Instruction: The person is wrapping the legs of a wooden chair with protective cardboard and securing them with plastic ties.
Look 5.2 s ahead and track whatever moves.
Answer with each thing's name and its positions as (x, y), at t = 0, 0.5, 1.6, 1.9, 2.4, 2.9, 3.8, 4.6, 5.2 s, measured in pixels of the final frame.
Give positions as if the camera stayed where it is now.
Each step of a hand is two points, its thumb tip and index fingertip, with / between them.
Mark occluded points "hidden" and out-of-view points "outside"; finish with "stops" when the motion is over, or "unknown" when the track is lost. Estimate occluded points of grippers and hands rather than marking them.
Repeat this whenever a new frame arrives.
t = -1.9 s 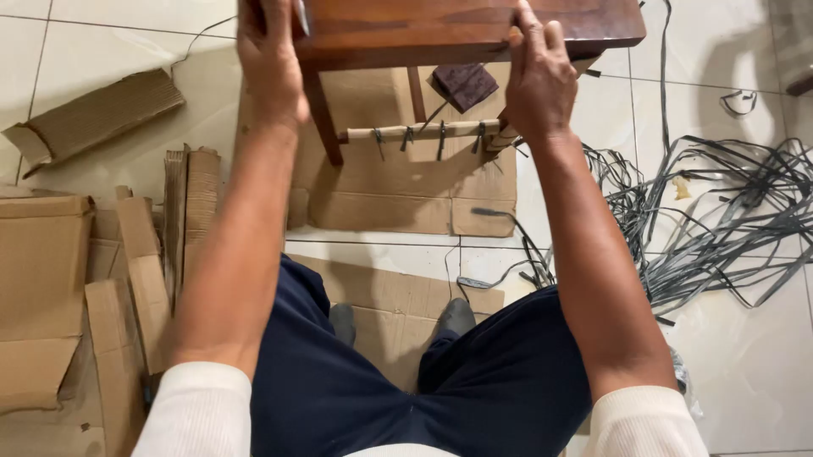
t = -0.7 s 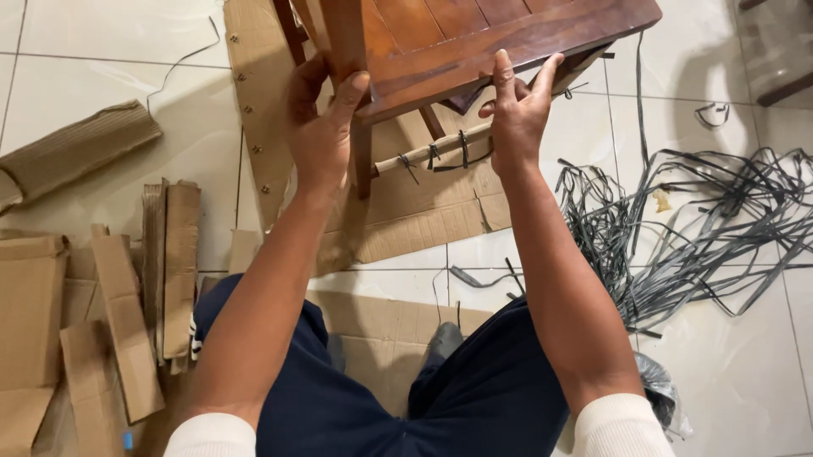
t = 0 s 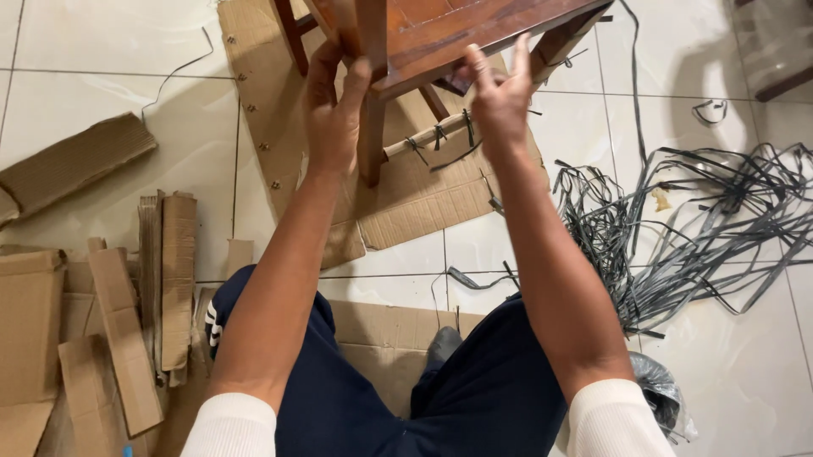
wooden chair: (426, 38) (438, 39) (446, 41) stops
cardboard wrapping strip: hidden hidden (354, 224) (370, 204) (408, 251) (420, 228) (417, 175) (421, 157) (411, 158)
black plastic tie: (457, 159) (451, 167) (497, 185) (503, 158) hidden hidden hidden hidden hidden
left hand: (365, 70)/(348, 37) (379, 79)/(384, 52) (356, 244)/(352, 234) (370, 229)/(362, 228) (407, 272)/(403, 271) (428, 291)/(430, 278) (410, 174)/(401, 164) (447, 164)/(419, 132) (440, 161)/(418, 127)
right hand: (471, 52)/(528, 28) (469, 66)/(530, 45) (503, 171)/(502, 168) (507, 175)/(495, 167) (401, 237)/(418, 226) (421, 227)/(424, 221) (422, 181)/(437, 160) (425, 183)/(434, 166) (417, 186)/(426, 177)

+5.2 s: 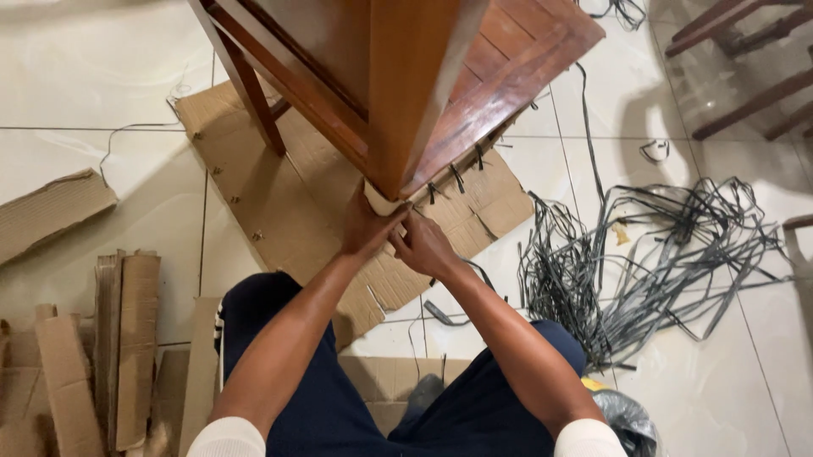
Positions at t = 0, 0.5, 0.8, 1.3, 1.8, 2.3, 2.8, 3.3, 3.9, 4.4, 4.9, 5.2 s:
cardboard wrapping strip: (381, 203) (385, 205) (387, 207) (386, 209) (374, 221) (375, 222) (378, 214) (384, 214) stops
black plastic tie: hidden (459, 265) (434, 271) (427, 268) (349, 172) (373, 201) (371, 205) (381, 217) (379, 217) (381, 221) (382, 221) (388, 223)
left hand: (410, 206)/(385, 173) (415, 205)/(387, 172) (415, 205)/(387, 179) (409, 217)/(387, 177) (363, 197)/(375, 183) (362, 195)/(364, 188) (368, 213)/(370, 213) (378, 221)/(373, 218) (383, 225)/(382, 227) (387, 235)/(381, 236) (383, 239)/(383, 235) (379, 239)/(382, 234)
right hand: (389, 231)/(397, 221) (449, 194)/(450, 172) (422, 202)/(414, 188) (381, 216)/(391, 206) (379, 213)/(388, 204) (381, 212)/(390, 200) (379, 208)/(393, 193) (395, 216)/(401, 201) (388, 247)/(383, 241) (399, 252)/(394, 241) (386, 220)/(390, 222) (391, 221)/(390, 221)

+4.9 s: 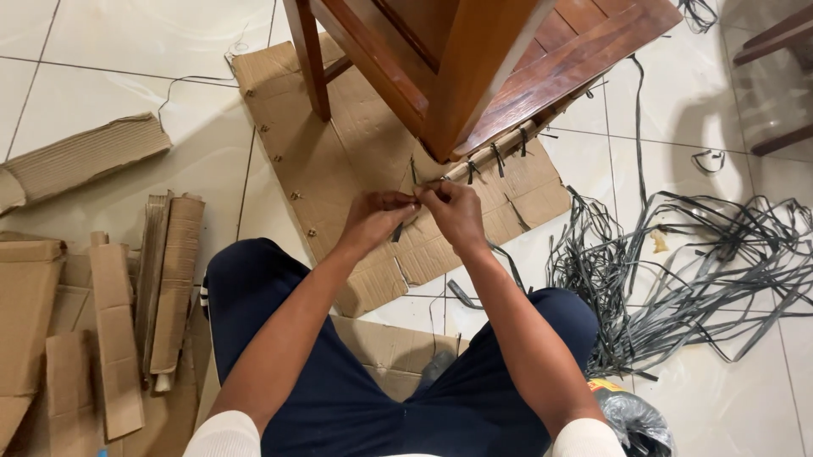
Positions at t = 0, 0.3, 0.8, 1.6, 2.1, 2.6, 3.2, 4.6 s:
left hand: (415, 208)/(415, 205) (411, 206)/(414, 203) (395, 211)/(407, 201) (408, 195)/(408, 194) (410, 196)/(414, 189) (414, 190)/(407, 188) (415, 188)/(411, 181) (409, 189)/(406, 178)
right hand: (419, 190)/(422, 194) (425, 192)/(423, 193) (427, 197)/(427, 190) (413, 199)/(409, 184) (410, 198)/(404, 178) (431, 206)/(421, 178) (431, 203)/(422, 180) (426, 199)/(426, 190)

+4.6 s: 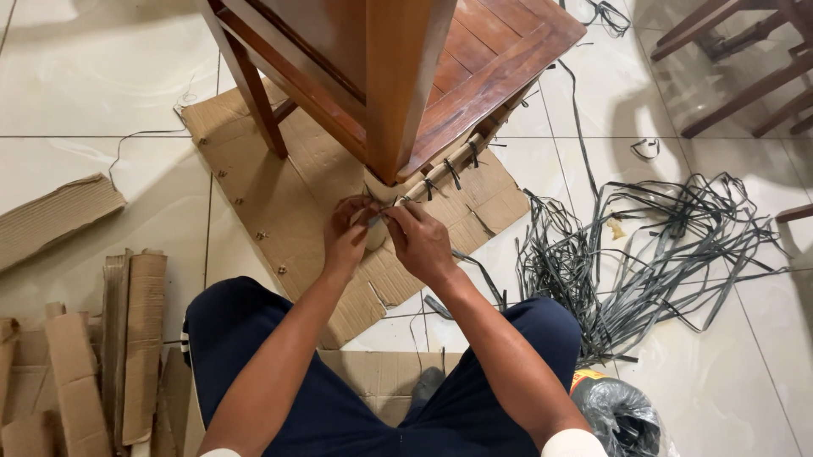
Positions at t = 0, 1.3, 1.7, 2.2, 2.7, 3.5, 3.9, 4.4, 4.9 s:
left hand: (373, 211)/(369, 201) (368, 223)/(371, 222) (363, 210)/(362, 212) (368, 222)/(374, 209) (361, 219)/(369, 212) (377, 219)/(383, 215) (380, 223)/(387, 218) (385, 223)/(382, 217) (379, 230)/(376, 218)
right hand: (388, 219)/(387, 211) (396, 216)/(395, 210) (405, 209)/(407, 205) (401, 220)/(398, 207) (404, 215)/(398, 212) (393, 227)/(395, 229) (386, 232)/(386, 228) (385, 214)/(391, 210) (385, 215)/(387, 210)

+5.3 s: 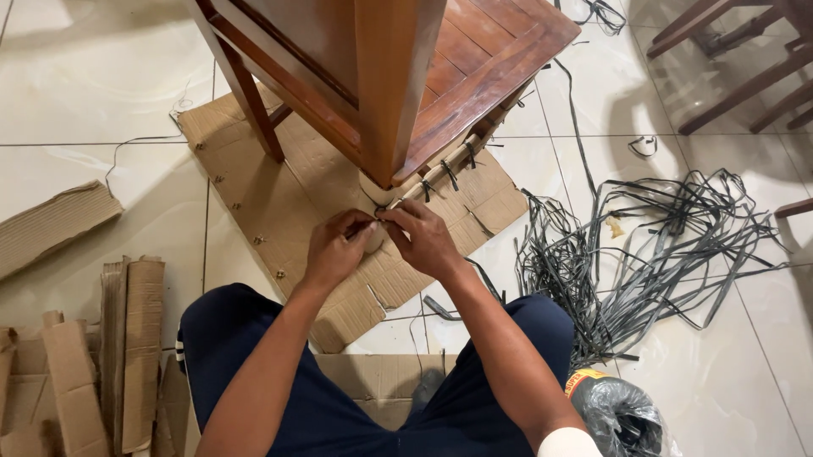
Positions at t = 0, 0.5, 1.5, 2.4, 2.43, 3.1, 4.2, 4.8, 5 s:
black plastic tie: (379, 213) (378, 210) (380, 205) (380, 207) (380, 207) (384, 210) (395, 206) stops
left hand: (373, 224)/(369, 221) (367, 212)/(375, 214) (377, 214)/(383, 216) (378, 219)/(378, 211) (378, 220)/(377, 212) (378, 220)/(376, 218) (407, 246)/(401, 243) (475, 291)/(471, 289) (485, 307)/(482, 304)
right hand: (387, 224)/(380, 214) (388, 221)/(383, 211) (395, 224)/(390, 213) (390, 222)/(387, 214) (390, 222)/(387, 214) (400, 215)/(402, 211) (424, 219)/(426, 204) (488, 291)/(495, 280) (503, 325)/(511, 317)

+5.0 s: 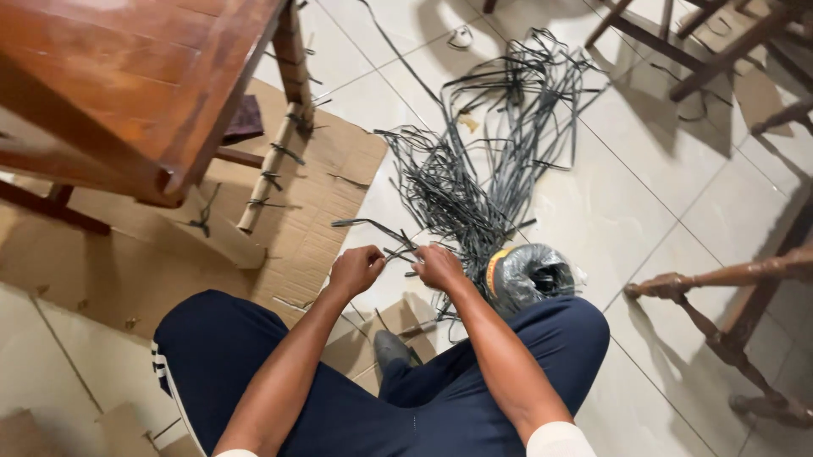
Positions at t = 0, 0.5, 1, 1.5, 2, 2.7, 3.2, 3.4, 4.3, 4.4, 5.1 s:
black plastic tie: (371, 223) (371, 223) (371, 223) (371, 223) (371, 223) (375, 238) (344, 238) (351, 239) (291, 240) (294, 239) (318, 226)
left hand: (384, 260)/(381, 258) (390, 285)/(386, 282) (391, 290)/(388, 286) (388, 291)/(385, 288) (382, 293)/(378, 288) (361, 280)/(357, 276) (314, 231)/(327, 235) (298, 232)/(309, 234) (297, 239)/(275, 227) (300, 238)/(279, 225) (318, 241)/(314, 227)
right hand: (412, 266)/(417, 254) (432, 290)/(436, 267) (428, 283)/(432, 263) (430, 262)/(435, 248) (427, 238)/(433, 219) (399, 233)/(399, 231) (336, 264)/(344, 266) (340, 280)/(352, 277) (299, 234)/(296, 233) (299, 237)/(297, 238) (318, 213)/(320, 221)

